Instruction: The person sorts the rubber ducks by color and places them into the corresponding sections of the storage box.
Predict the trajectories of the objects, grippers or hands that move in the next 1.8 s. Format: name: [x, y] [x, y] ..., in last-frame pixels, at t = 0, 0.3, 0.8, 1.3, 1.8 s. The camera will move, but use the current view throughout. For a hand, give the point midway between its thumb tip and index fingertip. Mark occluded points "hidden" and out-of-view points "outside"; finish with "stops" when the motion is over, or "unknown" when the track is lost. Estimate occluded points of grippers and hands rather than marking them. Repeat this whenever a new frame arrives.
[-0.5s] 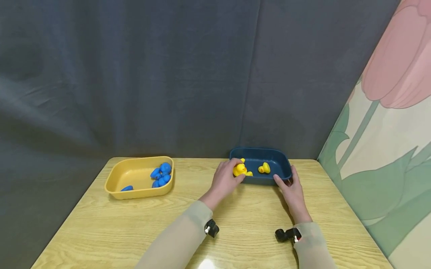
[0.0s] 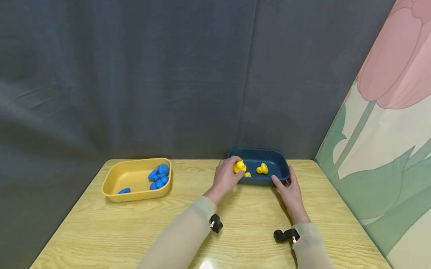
left hand: [248, 166] [247, 165] [241, 162] [234, 163] [229, 166]

